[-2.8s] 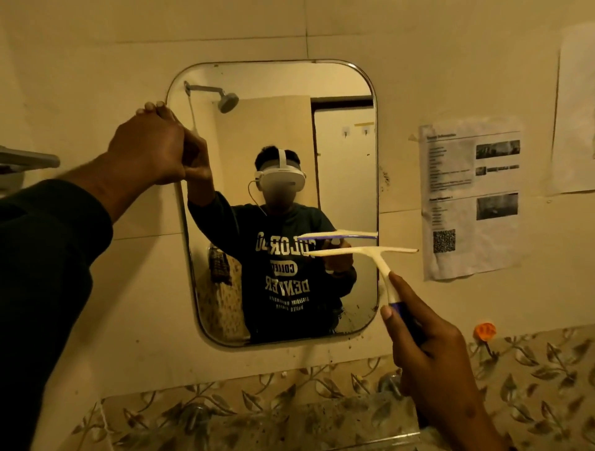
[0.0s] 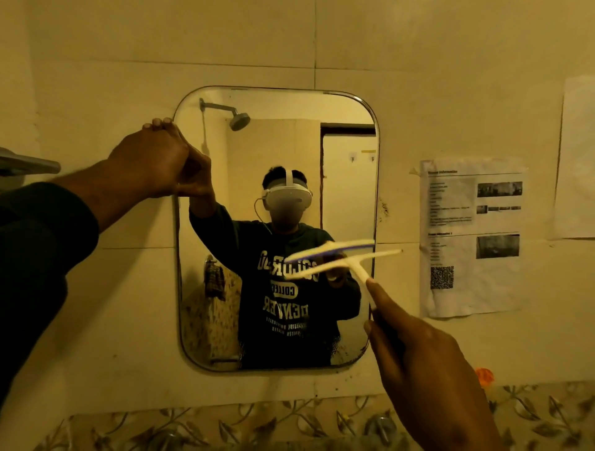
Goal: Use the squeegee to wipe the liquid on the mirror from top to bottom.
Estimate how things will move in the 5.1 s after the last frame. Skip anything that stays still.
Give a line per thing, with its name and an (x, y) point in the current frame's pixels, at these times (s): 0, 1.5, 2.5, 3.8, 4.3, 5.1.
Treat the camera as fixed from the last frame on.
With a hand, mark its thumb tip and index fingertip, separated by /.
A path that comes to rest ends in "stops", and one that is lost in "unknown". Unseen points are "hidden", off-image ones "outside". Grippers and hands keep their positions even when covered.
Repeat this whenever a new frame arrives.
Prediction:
white squeegee with blue handle: (368, 287) (221, 367) (239, 390) (263, 399) (235, 374) (262, 364)
left hand: (180, 181)/(169, 134) (203, 193)/(177, 162) (200, 191)/(177, 165) unknown
right hand: (360, 322)/(365, 264) (211, 398)/(212, 347) (233, 417)/(223, 385) (273, 429)/(255, 398) (240, 396)/(233, 381) (267, 386)/(250, 364)

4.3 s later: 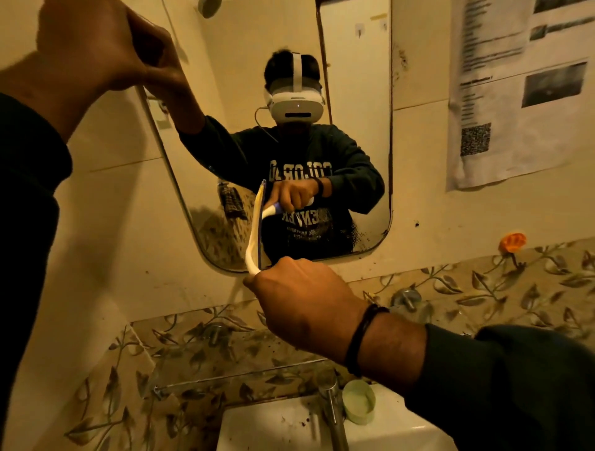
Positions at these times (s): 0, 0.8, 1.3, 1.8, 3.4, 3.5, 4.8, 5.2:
white squeegee with blue handle: (253, 267) (277, 254) (281, 232) (304, 248) (359, 291) (356, 293) (322, 321) (403, 237)
left hand: (62, 143)/(37, 116) (155, 83)/outside (148, 80)/outside (154, 82)/outside (164, 87)/(102, 1) (162, 85)/(102, 5) (163, 91)/(102, 6) (163, 94)/(106, 11)
right hand: (261, 285)/(253, 274) (285, 272)/(265, 256) (285, 252)/(267, 233) (314, 277)/(296, 254) (347, 315)/(361, 270) unknown

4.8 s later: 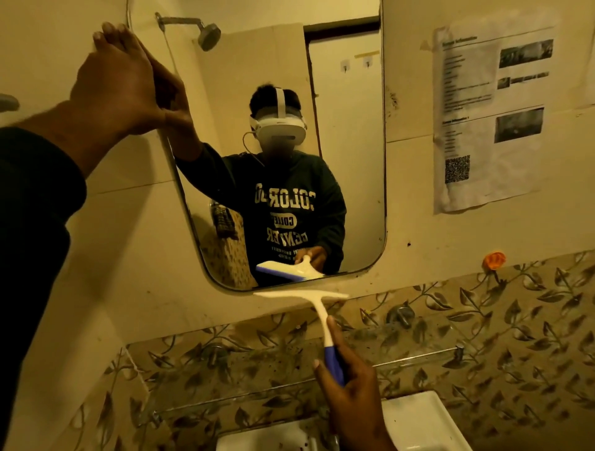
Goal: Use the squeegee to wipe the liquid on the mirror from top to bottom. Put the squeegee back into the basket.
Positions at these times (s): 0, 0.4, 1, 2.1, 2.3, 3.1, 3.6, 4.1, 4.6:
white squeegee with blue handle: (327, 337) (403, 256) (401, 321) (313, 258) (308, 248) outside outside outside outside
left hand: (181, 121)/(132, 47) (180, 123)/(134, 51) (191, 119)/(147, 59) (159, 108)/(106, 23) (172, 156)/(130, 103) (558, 307)/(556, 301) outside outside outside
right hand: (314, 362)/(331, 316) (400, 272)/(410, 236) (398, 337)/(396, 303) (309, 280)/(309, 233) (300, 274)/(301, 221) outside outside outside outside

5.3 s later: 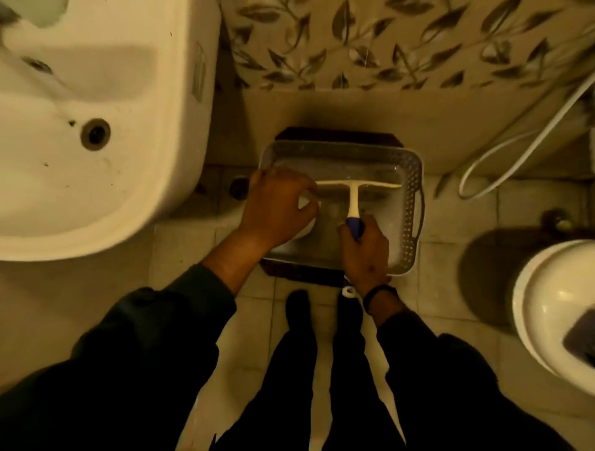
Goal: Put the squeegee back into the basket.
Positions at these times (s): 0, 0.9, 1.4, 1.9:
white squeegee with blue handle: (353, 211) (355, 195) (354, 195) (355, 188)
left hand: (318, 201)/(316, 189) (324, 201)/(316, 188) (325, 207)/(317, 184) (313, 187)/(312, 158)
right hand: (342, 222)/(349, 226) (345, 204)/(355, 207) (339, 204)/(357, 204) (355, 189)/(353, 189)

